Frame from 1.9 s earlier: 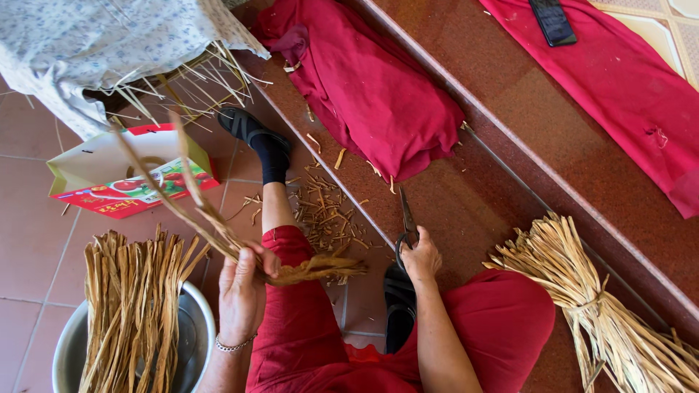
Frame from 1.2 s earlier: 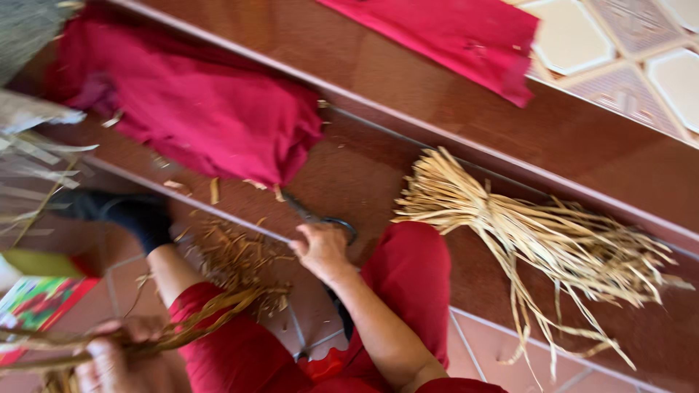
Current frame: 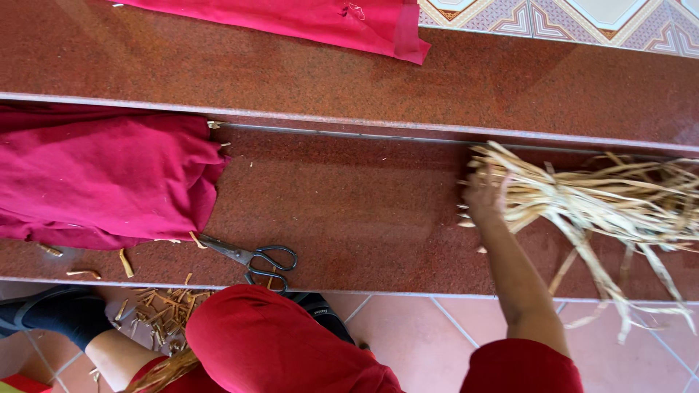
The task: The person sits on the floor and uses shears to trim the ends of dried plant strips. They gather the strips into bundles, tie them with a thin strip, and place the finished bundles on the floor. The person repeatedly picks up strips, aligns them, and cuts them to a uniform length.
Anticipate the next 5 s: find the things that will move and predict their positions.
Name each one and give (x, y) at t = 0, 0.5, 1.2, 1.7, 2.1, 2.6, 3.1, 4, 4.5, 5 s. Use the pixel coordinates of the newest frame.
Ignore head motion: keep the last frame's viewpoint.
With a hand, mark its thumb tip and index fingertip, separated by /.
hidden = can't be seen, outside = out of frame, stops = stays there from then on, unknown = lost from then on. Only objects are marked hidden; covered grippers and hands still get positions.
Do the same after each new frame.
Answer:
tied bundle of dried strips: (590, 203) (563, 204) (563, 204) (563, 204) (563, 204) hidden hidden hidden hidden hidden
small bunch of dried strips: (162, 374) outside (403, 187) (412, 196) (398, 191) (272, 297) stops
left hand: (23, 299)/(31, 291) (73, 302)/(79, 300) (196, 311)/(192, 294) (174, 376)/(178, 363) outside/(184, 390) outside outside outside outside outside
right hand: (470, 205)/(462, 190) (229, 302)/(220, 250) (433, 160)/(429, 162) (436, 179)/(438, 179) (440, 180)/(438, 183) (312, 183)/(312, 187) (204, 255)/(200, 256) (224, 295)/(220, 291) (223, 327)/(220, 320) (224, 386)/(220, 372)

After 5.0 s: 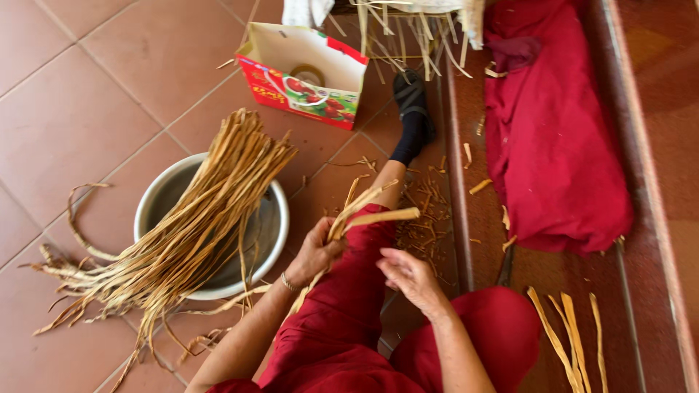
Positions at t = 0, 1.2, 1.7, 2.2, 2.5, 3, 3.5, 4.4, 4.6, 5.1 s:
black-handled shears: (505, 273) (505, 273) (505, 273) (505, 273) (505, 273) (505, 273) (491, 286) (464, 309) (457, 306) (456, 306)
small bunch of dried strips: (311, 278) (353, 270) (348, 264) (365, 268) (374, 269) (385, 253) (384, 256) (382, 259) stops
left hand: (343, 239)/(343, 229) (383, 255)/(393, 259) (377, 250)/(383, 246) (393, 271)/(395, 245) (405, 267)/(409, 258) (402, 255)/(398, 258) (407, 253)/(402, 258) (405, 258)/(399, 259) stops
right hand: (387, 266)/(384, 252) (397, 252)/(394, 247) (403, 248)/(401, 238) (406, 254)/(401, 240) (409, 256)/(407, 238) (448, 264)/(459, 259) (469, 302)/(494, 297) (439, 310)/(422, 286) (433, 304)/(418, 282) (439, 311)/(420, 276)

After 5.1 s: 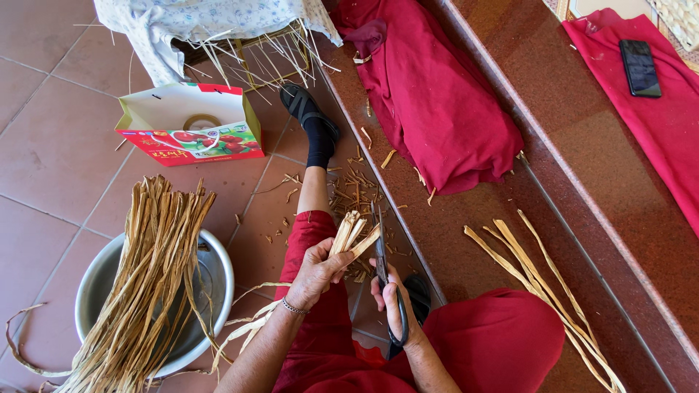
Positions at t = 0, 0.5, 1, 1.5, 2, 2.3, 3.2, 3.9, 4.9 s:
black-handled shears: (383, 267) (387, 269) (377, 271) (375, 271) (379, 272) (386, 271) (377, 265) (374, 265) (396, 254)
small bunch of dried strips: (328, 262) (329, 261) (327, 260) (327, 262) (328, 264) (330, 264) (327, 273) (328, 274) (327, 283)
left hand: (351, 253)/(347, 256) (350, 251)/(351, 253) (346, 249)/(351, 247) (346, 248)/(351, 249) (350, 250)/(353, 255) (350, 249)/(355, 252) (358, 256)/(361, 256) (358, 253)/(362, 252) (359, 264)/(355, 245)
right hand: (394, 283)/(374, 260) (387, 279)/(371, 275) (385, 283)/(365, 270) (382, 281)/(366, 264) (382, 279)/(365, 273) (389, 281)/(369, 269) (383, 277)/(369, 268) (379, 274)/(365, 271) (366, 270)/(388, 246)

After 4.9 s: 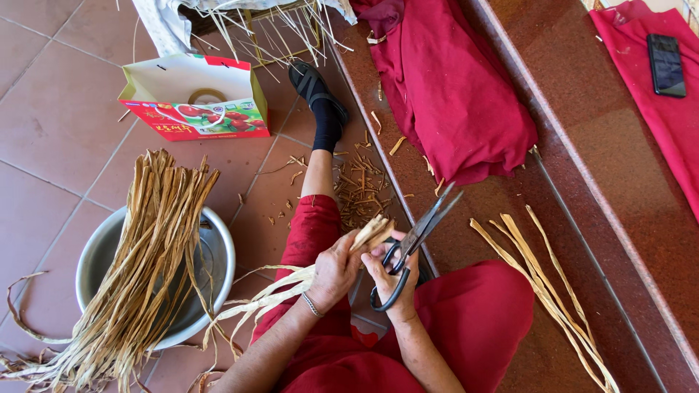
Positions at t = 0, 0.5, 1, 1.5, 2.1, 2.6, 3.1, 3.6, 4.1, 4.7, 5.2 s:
black-handled shears: (411, 242) (406, 234) (377, 244) (373, 254) (374, 253) (378, 249) (401, 239) (374, 254) (376, 250) (396, 246) (405, 236)
small bunch of dried strips: (328, 267) (322, 270) (315, 256) (315, 254) (321, 255) (322, 256) (328, 261) (319, 262) (321, 260) (323, 262) (322, 270)
left hand: (360, 250)/(358, 231) (362, 257)/(359, 236) (345, 237)/(346, 234) (344, 235)/(346, 233) (353, 237)/(353, 239) (356, 243)/(356, 247) (357, 246)/(358, 244) (349, 243)/(349, 244) (349, 241)/(347, 239) (346, 238)/(351, 229) (363, 254)/(360, 239)
right hand: (368, 257)/(391, 234) (373, 247)/(391, 222) (380, 256)/(371, 240) (374, 266)/(369, 247) (378, 262)/(362, 262) (392, 254)/(368, 256) (389, 251)/(383, 235) (387, 268)/(366, 243) (382, 259)/(365, 253) (372, 260)/(378, 241) (377, 251)/(391, 228)

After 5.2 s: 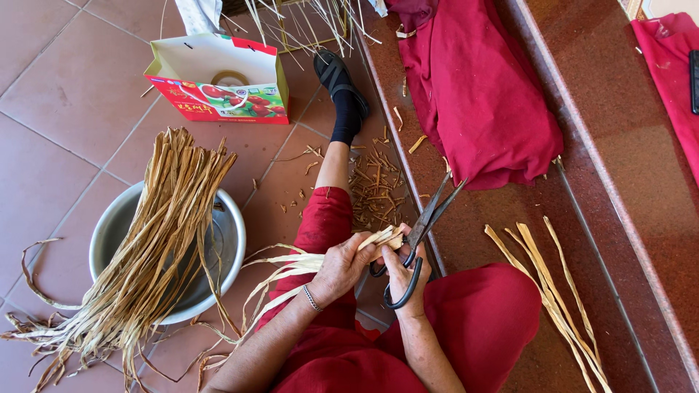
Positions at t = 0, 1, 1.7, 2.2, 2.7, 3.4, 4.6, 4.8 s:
black-handled shears: (416, 236) (494, 244) (525, 268) (508, 253) (469, 249) (417, 252) (426, 250) (436, 251)
small bunch of dried strips: (330, 262) (352, 271) (363, 218) (349, 202) (327, 208) (345, 227) (353, 246) (352, 245)
left hand: (372, 249)/(371, 235) (374, 276)/(381, 269) (285, 174)/(295, 170) (248, 130)/(257, 124) (223, 115)/(238, 109) (365, 205)/(369, 206) (372, 241)/(369, 243) (371, 238)/(368, 244)
right hand: (386, 248)/(402, 226) (460, 251)/(472, 234) (498, 259)/(508, 254) (474, 248)/(485, 246) (456, 244)/(468, 238) (429, 269)/(409, 238) (438, 267)/(410, 241) (450, 263)/(418, 243)

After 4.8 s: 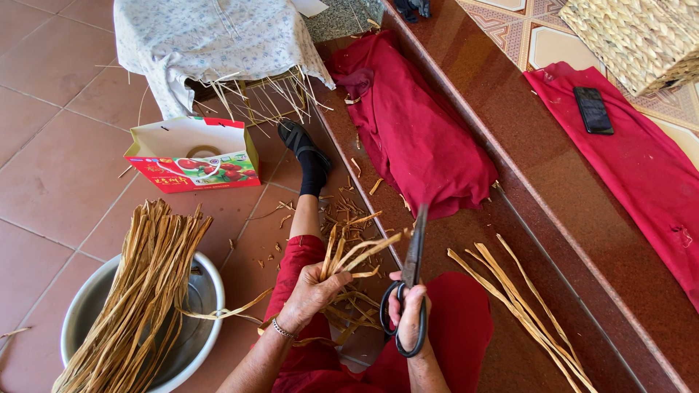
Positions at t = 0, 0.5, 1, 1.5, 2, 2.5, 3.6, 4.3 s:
black-handled shears: (410, 278) (371, 288) (377, 290) (385, 284) (406, 274) (385, 280) (371, 285) (371, 287)
small bunch of dried strips: (331, 284) (324, 275) (332, 282) (338, 291) (333, 279) (336, 295) (325, 297) (330, 308)
left hand: (347, 275)/(346, 281) (339, 252)/(340, 256) (348, 260)/(349, 267) (360, 278)/(360, 274) (338, 269)/(352, 266) (344, 286)/(356, 290) (324, 288)/(341, 298) (329, 302)/(339, 317)
right hand: (423, 286)/(393, 275) (373, 304)/(367, 277) (377, 301)/(367, 287) (379, 297)/(381, 276) (418, 278)/(390, 271) (395, 292)/(374, 275) (403, 300)/(355, 291) (401, 294)/(354, 287)

